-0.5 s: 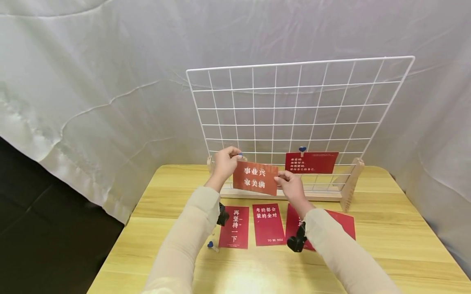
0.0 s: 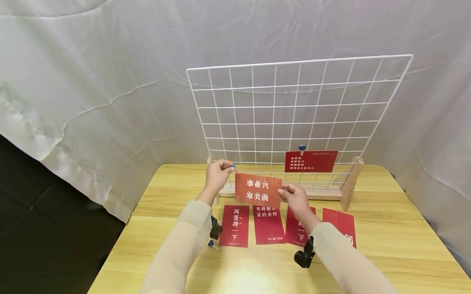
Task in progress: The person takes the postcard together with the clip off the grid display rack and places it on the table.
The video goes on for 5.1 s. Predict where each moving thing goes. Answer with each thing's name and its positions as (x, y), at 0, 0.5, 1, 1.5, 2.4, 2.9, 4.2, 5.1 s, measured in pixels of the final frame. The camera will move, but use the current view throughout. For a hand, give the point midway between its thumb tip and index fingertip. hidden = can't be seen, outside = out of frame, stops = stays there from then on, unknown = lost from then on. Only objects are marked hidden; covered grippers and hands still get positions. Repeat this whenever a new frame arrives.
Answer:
orange-red postcard reading 事业兴 家美满: (258, 190) (261, 204) (260, 217) (258, 236) (263, 257) (267, 268) (266, 273) (266, 273)
light blue heart clip: (234, 168) (233, 183) (224, 198) (214, 220) (203, 252) (204, 253) (206, 256) hidden
left hand: (235, 167) (234, 183) (225, 198) (215, 219) (204, 250) (204, 250) (209, 238) (245, 202)
right hand: (280, 188) (283, 202) (283, 215) (281, 232) (286, 244) (290, 252) (297, 241) (322, 206)

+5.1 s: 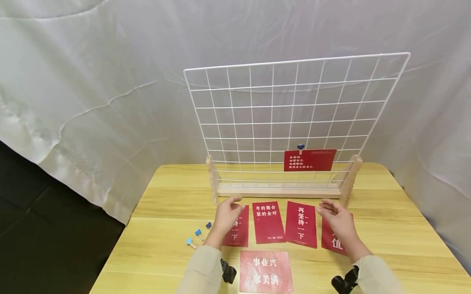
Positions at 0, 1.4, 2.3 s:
left hand: (245, 202) (298, 152) (304, 147)
right hand: (321, 205) (335, 161) (333, 154)

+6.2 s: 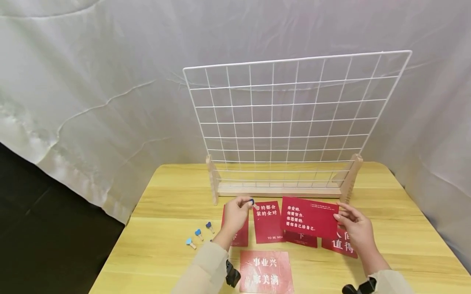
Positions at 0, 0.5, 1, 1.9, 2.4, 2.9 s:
dark red postcard with four lines of small text: (310, 217) (313, 236) (319, 257) (328, 276) stops
dark blue heart clip: (252, 203) (243, 217) (231, 235) (216, 261) stops
left hand: (253, 201) (245, 215) (232, 233) (217, 259) stops
right hand: (339, 209) (341, 226) (345, 244) (355, 266) (358, 266) (359, 266)

